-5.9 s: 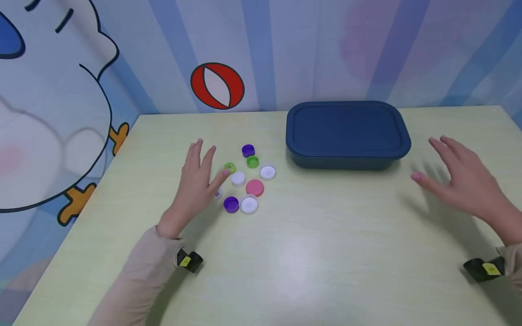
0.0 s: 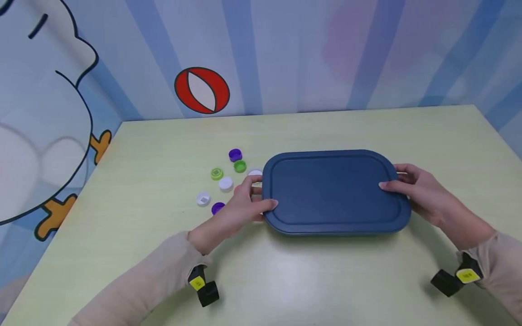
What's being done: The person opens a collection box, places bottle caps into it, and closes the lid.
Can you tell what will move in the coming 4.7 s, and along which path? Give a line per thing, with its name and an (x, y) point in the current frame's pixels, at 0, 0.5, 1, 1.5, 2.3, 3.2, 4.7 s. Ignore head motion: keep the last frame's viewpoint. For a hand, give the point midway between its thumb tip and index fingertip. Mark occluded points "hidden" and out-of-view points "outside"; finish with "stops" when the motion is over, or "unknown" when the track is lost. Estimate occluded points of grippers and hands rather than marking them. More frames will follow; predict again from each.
dark blue plastic box: (335, 198) (336, 206) (336, 214) stops
dark blue box lid: (335, 191) (336, 202) (337, 211) (338, 213) (337, 213) (337, 214) (341, 208)
left hand: (271, 187) (270, 196) (270, 203) (270, 205) (264, 196) (264, 196) (265, 190)
right hand: (373, 176) (374, 186) (375, 193) (377, 192) (383, 188) (385, 187) (390, 180)

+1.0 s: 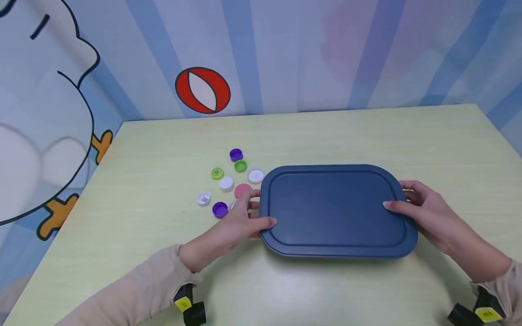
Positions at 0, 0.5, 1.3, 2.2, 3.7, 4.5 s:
dark blue box lid: (338, 210) (338, 212) (337, 213) (338, 214) (341, 207) (336, 153)
left hand: (270, 202) (270, 205) (265, 196) (265, 195) (266, 189) (263, 143)
right hand: (375, 193) (378, 192) (384, 187) (386, 187) (390, 179) (379, 131)

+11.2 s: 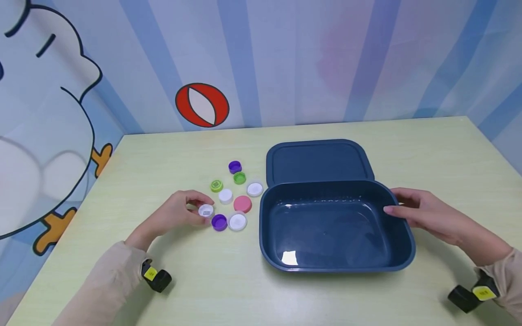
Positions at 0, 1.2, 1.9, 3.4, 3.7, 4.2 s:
white bottle cap: (206, 211) (226, 213) (241, 206) (311, 201) (326, 196) (340, 192)
left hand: (216, 208) (234, 211) (248, 206) (313, 201) (326, 197) (340, 194)

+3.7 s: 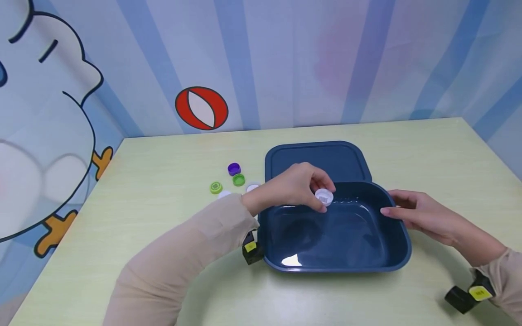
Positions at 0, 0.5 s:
white bottle cap: (324, 197) (337, 193)
left hand: (324, 198) (337, 194)

